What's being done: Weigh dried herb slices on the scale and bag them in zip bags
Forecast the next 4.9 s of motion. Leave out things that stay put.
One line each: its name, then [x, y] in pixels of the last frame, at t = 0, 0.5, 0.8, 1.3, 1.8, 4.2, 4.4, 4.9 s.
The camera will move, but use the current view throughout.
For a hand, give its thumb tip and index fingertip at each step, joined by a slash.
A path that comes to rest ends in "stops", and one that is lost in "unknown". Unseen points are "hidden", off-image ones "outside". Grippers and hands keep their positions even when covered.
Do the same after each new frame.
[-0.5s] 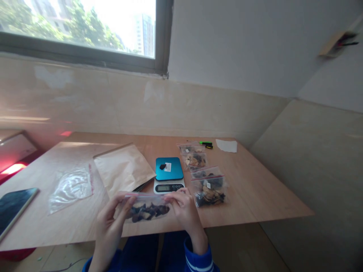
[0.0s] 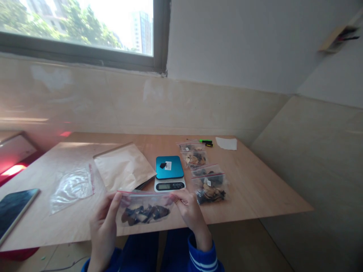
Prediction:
clear zip bag of dark herb slices: [145, 210] [190, 203] [221, 198] [214, 200] [211, 192] [207, 189] stops
large kraft paper pouch: [124, 170] [124, 170] [124, 170] [124, 170] [124, 170] [126, 184] [125, 183] [120, 182]
left hand: [120, 195]/[124, 198] [119, 194]/[124, 192] [96, 192]/[103, 192] [119, 198]/[115, 188] [126, 195]/[129, 185] [131, 210]/[137, 205] [127, 207]/[130, 199] [121, 203]/[122, 197]
right hand: [171, 194]/[162, 199] [210, 184]/[203, 188] [243, 192]/[238, 193] [224, 195]/[233, 199] [209, 187]/[221, 188] [136, 204]/[132, 204] [133, 207]/[130, 201] [127, 210]/[120, 207]

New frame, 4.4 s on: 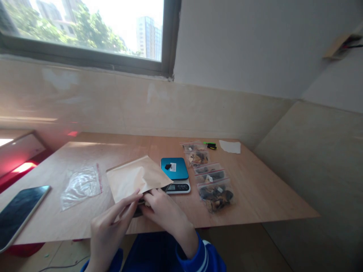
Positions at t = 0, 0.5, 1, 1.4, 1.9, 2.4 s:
handful of dried herb slices: hidden [152, 207] [185, 173] [176, 171] [174, 170] [172, 172]
left hand: [137, 205]/[140, 197] [132, 201]/[132, 196] [123, 198]/[123, 194] [125, 200]/[125, 196] [131, 202]/[133, 198] [133, 202]/[135, 199]
right hand: [142, 205]/[138, 200] [138, 208]/[132, 205] [177, 169]/[173, 167] [175, 172]/[171, 170] [174, 171]/[170, 166] [177, 164]/[176, 164]

